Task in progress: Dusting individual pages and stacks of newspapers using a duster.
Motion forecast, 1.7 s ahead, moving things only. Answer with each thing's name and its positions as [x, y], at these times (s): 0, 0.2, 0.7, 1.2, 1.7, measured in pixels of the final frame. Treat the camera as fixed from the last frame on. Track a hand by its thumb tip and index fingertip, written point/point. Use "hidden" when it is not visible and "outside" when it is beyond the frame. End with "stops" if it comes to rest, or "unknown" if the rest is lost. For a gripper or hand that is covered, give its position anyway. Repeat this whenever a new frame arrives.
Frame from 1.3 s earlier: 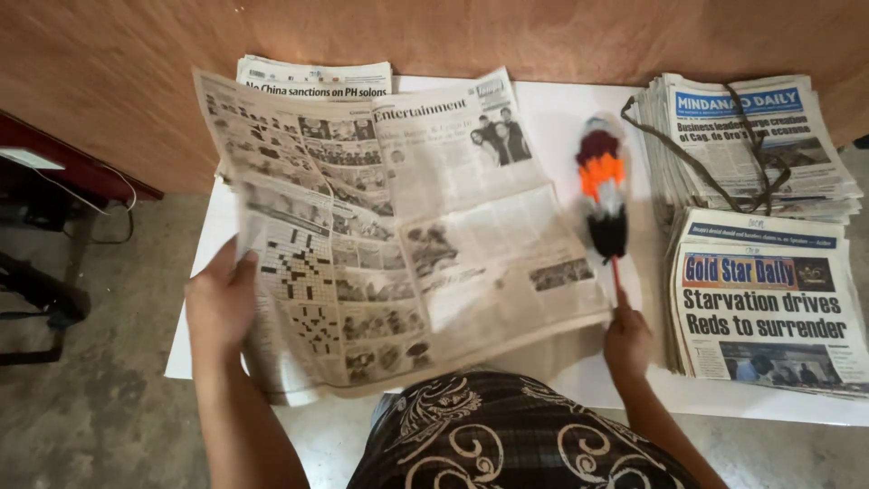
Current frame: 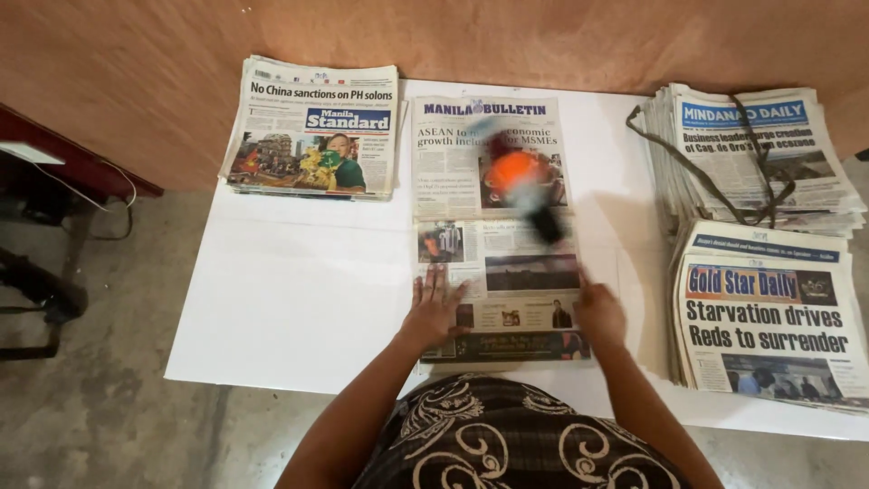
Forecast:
multicolored feather duster: [524, 190] [587, 170] [585, 176] [564, 220] [641, 135]
Manila Bulletin newspaper: [497, 231] [497, 231] [497, 231] [488, 244] [551, 181]
left hand: [476, 334]/[469, 282] [471, 348]/[470, 295] [458, 337]/[477, 312] [428, 264]/[429, 241] [497, 238]/[495, 224]
right hand: [583, 300]/[579, 288] [596, 281]/[593, 260] [592, 287]/[592, 269] [583, 346]/[590, 326] [603, 312]/[614, 289]

